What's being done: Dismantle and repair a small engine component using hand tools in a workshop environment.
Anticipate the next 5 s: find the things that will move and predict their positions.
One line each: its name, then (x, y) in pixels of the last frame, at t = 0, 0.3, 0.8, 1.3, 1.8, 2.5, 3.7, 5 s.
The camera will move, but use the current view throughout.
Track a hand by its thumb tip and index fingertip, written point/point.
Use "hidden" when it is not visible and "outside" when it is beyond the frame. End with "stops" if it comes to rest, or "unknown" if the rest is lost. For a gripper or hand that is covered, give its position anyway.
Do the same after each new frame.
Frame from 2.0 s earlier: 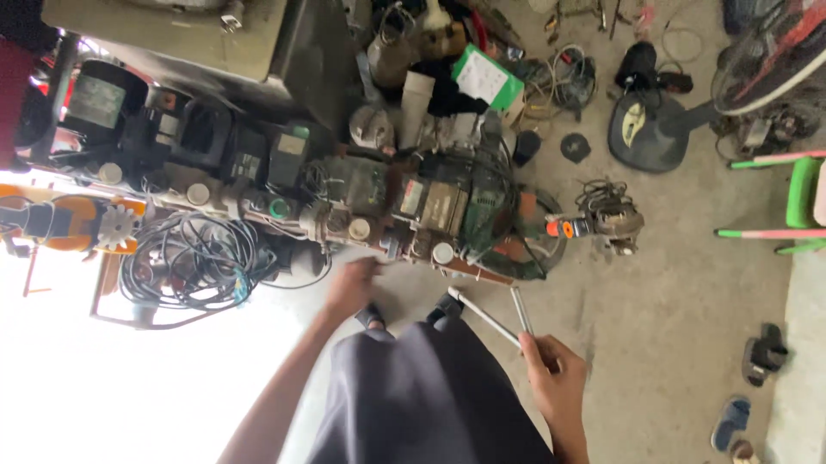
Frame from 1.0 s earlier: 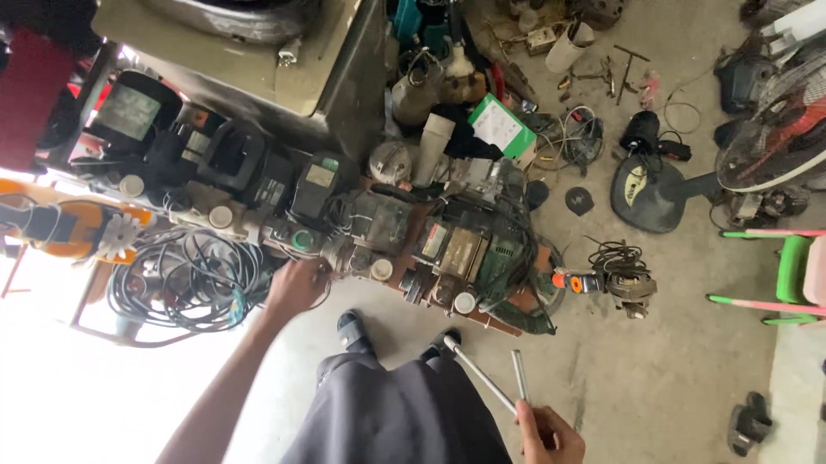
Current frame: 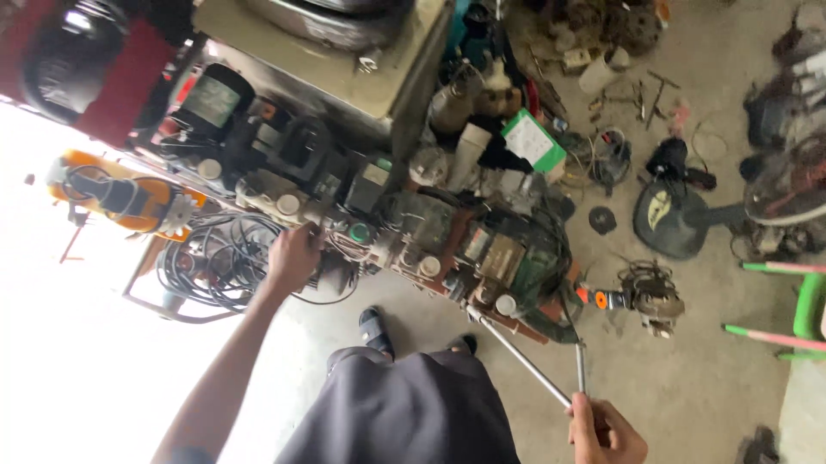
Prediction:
T-handle socket wrench: (555, 388) (538, 382) (553, 386) (578, 354) (514, 321) (397, 335) (387, 324) (360, 329)
left hand: (321, 237)/(317, 232) (323, 225)/(314, 225) (326, 234)/(326, 231) (323, 240)/(316, 239) (307, 236)/(313, 226) (267, 224)/(262, 228) (229, 207)/(232, 210) (220, 192)/(223, 195)
right hand: (578, 398)/(572, 417) (584, 405)/(564, 411) (581, 398)/(574, 414) (608, 364)/(602, 373) (542, 321)/(530, 342) (422, 342)/(410, 361) (408, 327)/(398, 347) (377, 325)/(370, 346)

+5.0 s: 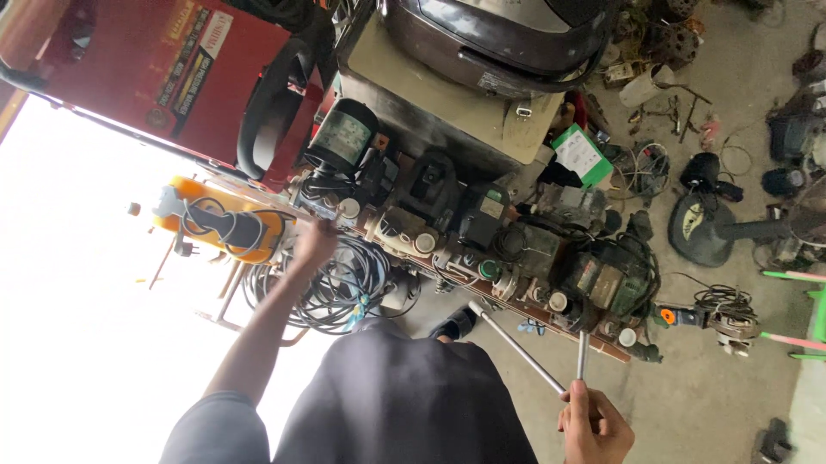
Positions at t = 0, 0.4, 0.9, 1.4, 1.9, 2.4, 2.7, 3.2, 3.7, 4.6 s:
T-handle socket wrench: (552, 383) (559, 384) (596, 408) (699, 417) outside (822, 401) outside outside (769, 404) (760, 359)
small metal spanner: hidden (368, 181) (464, 115) (453, 118) stops
left hand: (333, 225)/(332, 227) (370, 196)/(358, 187) (444, 132)/(458, 117) (609, 268)/(645, 264) (812, 439)/outside (802, 434)/(813, 420) (823, 460)/outside (799, 449)/(813, 432) (821, 426)/outside (809, 458)/(803, 435)
right hand: (577, 382)/(563, 399) (585, 388)/(569, 405) (620, 421)/(610, 429) (696, 422)/(700, 425) outside (808, 402)/(763, 388) (818, 397)/(778, 400) (809, 395)/(773, 398) (776, 397)/(766, 401) (753, 382)/(743, 382)

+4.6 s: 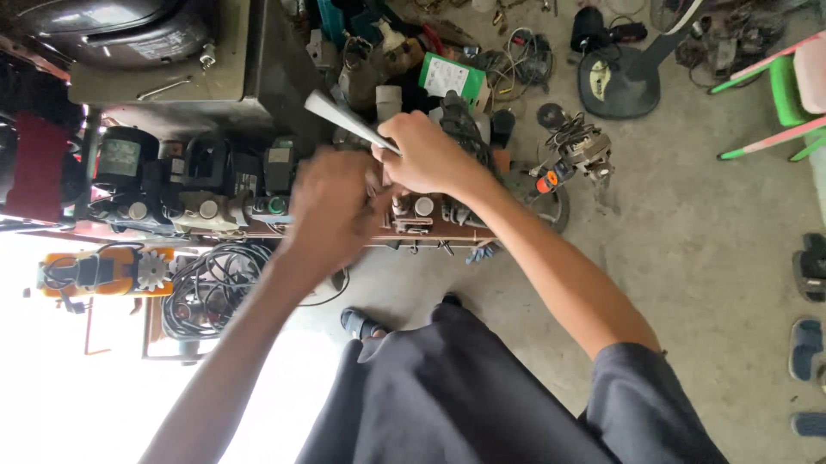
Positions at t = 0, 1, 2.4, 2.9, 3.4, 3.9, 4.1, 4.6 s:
T-handle socket wrench: (368, 134) (370, 178) (111, 161) (118, 172) (125, 171) (153, 160) (154, 155) (138, 167)
left hand: (398, 194)/(373, 174) (361, 193)/(341, 144) (80, 185)/(88, 196) (97, 177)/(86, 162) (103, 176)/(97, 157) (120, 174)/(111, 150) (119, 173)/(118, 157) (119, 170)/(112, 160)
right hand: (377, 159)/(385, 165) (372, 168)/(360, 160) (155, 192)/(152, 194) (148, 187)/(148, 185) (162, 188)/(159, 181) (184, 194)/(185, 194) (168, 187)/(171, 181) (154, 186)/(158, 181)

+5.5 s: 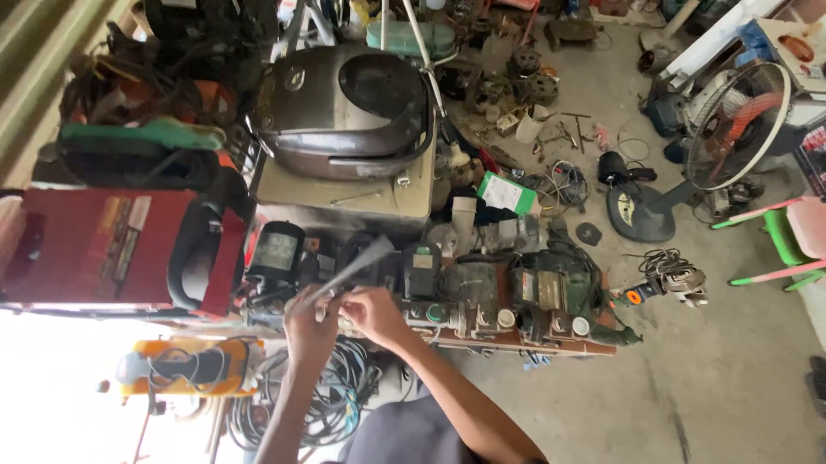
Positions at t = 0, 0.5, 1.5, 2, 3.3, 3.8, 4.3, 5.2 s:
T-handle socket wrench: (341, 278) (312, 295) (326, 283) (332, 274) (613, 342) outside outside outside
small metal spanner: (357, 197) (357, 197) (357, 197) hidden (360, 203) (447, 372) outside outside
left hand: (337, 298)/(331, 294) (323, 302)/(323, 294) (323, 298)/(334, 277) (334, 287)/(333, 283) (346, 214)/(340, 197) unknown
right hand: (341, 309)/(338, 305) (333, 318)/(330, 309) (343, 305)/(337, 293) (341, 300)/(343, 290) (622, 321)/(611, 333) unknown

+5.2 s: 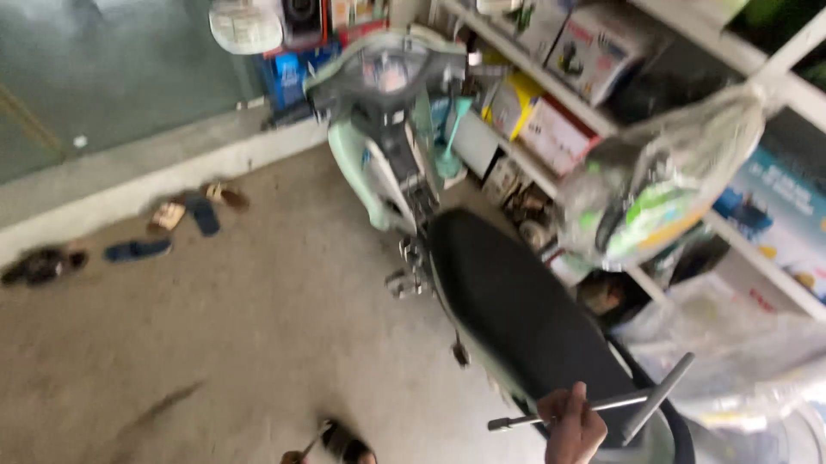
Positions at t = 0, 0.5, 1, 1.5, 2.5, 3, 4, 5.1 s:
T-handle socket wrench: (596, 406) (503, 259) (486, 143) (504, 112) (493, 133) (492, 125) (412, 138) (386, 144)
small metal spanner: (314, 441) (318, 274) (391, 130) (435, 87) (457, 79) (457, 80) (356, 109) (326, 123)
left hand: (305, 450)/(302, 450) (315, 282)/(310, 295) (387, 137)/(394, 145) (439, 96)/(440, 107) (465, 90)/(468, 98) (467, 92)/(472, 101) (362, 112)/(372, 125) (338, 124)/(342, 135)
right hand: (585, 383)/(558, 402) (480, 241)/(468, 256) (475, 124)/(473, 125) (497, 95)/(493, 98) (485, 118)/(481, 123) (482, 113)/(483, 114) (398, 129)/(398, 129) (374, 135)/(368, 140)

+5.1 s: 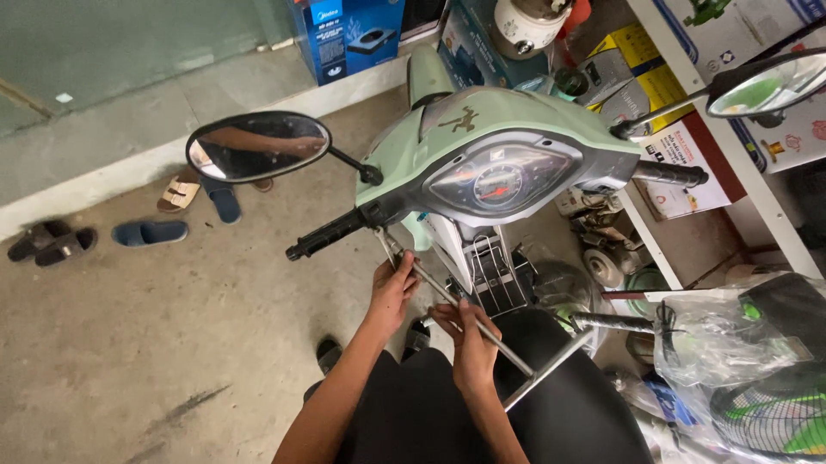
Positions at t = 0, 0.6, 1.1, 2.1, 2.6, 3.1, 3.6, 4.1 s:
T-handle socket wrench: (480, 326) (493, 315) (490, 322) outside outside outside outside outside
small metal spanner: (390, 253) (387, 251) (379, 257) outside outside outside (421, 360) (491, 247)
left hand: (408, 254)/(411, 264) (412, 256)/(419, 259) (408, 256)/(416, 264) outside outside outside (417, 362)/(410, 367) (487, 255)/(481, 262)
right hand: (465, 306)/(452, 302) (473, 297)/(463, 292) (480, 300)/(466, 298) outside outside outside outside outside

